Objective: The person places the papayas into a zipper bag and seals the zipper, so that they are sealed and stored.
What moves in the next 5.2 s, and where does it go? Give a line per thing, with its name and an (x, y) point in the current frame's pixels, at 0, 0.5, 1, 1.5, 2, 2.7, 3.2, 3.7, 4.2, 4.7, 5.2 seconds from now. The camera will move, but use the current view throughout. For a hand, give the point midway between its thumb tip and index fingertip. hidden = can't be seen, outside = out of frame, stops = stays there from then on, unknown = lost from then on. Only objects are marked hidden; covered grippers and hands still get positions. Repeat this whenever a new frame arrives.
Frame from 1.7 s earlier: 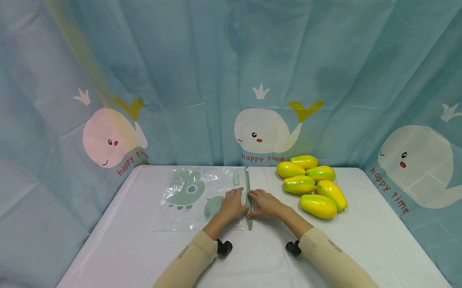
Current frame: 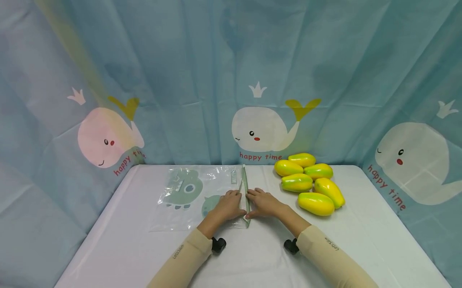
right hand: (241, 207) (242, 208) (241, 207) (243, 204) (259, 199) (282, 194) (300, 198) (305, 202) (307, 205) stops

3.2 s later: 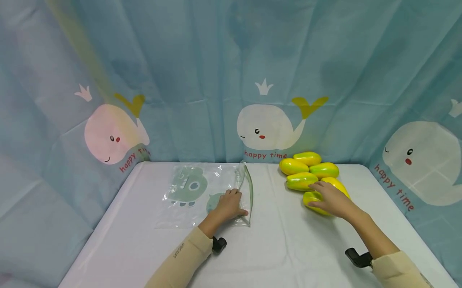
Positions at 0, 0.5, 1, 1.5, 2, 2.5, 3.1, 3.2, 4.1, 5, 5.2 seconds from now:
yellow-green papaya: (320, 203) (320, 203) (320, 203) (320, 203) (320, 203) (319, 202) (315, 200) (314, 200) (297, 190) (272, 183) (266, 182)
right hand: (306, 197) (310, 201) (313, 204) (314, 204) (313, 204) (313, 202) (309, 199) (309, 199) (293, 188) (267, 179) (262, 177)

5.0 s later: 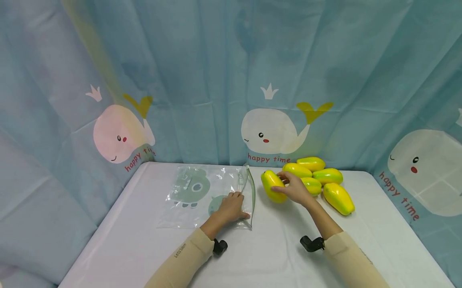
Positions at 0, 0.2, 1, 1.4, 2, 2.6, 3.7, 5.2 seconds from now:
yellow-green papaya: (274, 186) (269, 185) (255, 184) (254, 184) (253, 184) (253, 184) (253, 184) (248, 182)
left hand: (242, 209) (242, 209) (242, 208) (242, 209) (242, 208) (238, 202) (239, 195) (244, 190)
right hand: (270, 182) (265, 181) (255, 179) (253, 180) (253, 180) (254, 180) (253, 180) (248, 180)

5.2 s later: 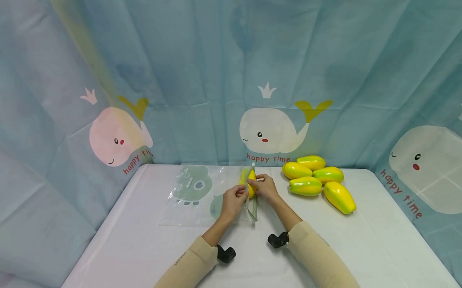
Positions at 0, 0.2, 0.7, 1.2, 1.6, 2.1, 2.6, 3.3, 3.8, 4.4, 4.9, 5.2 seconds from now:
yellow-green papaya: (248, 183) (247, 183) (237, 181) stops
right hand: (248, 180) (248, 181) (248, 181) (252, 180) (260, 179) (274, 176) (290, 178) (295, 186) stops

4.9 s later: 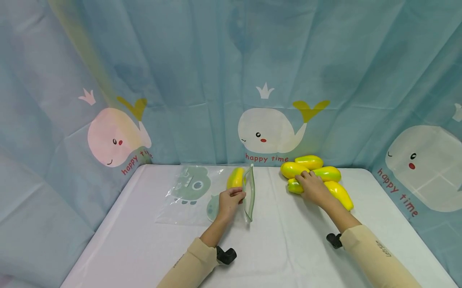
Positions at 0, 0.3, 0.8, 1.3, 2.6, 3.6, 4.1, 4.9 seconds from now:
yellow-green papaya: (304, 186) (304, 186) (304, 186) (304, 187) (296, 190) (285, 187) (279, 186) (270, 184)
right hand: (296, 186) (297, 186) (297, 186) (296, 187) (290, 188) (281, 183) (275, 181) (266, 179)

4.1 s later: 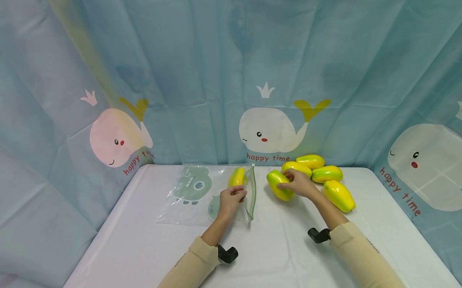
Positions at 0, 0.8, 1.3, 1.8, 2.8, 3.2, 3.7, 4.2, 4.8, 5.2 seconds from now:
yellow-green papaya: (280, 186) (271, 184) (267, 184) (260, 184) (250, 183) (245, 182) stops
right hand: (276, 181) (267, 179) (263, 178) (256, 179) (250, 181) (248, 181) (251, 182) (263, 178) (274, 173) (280, 169)

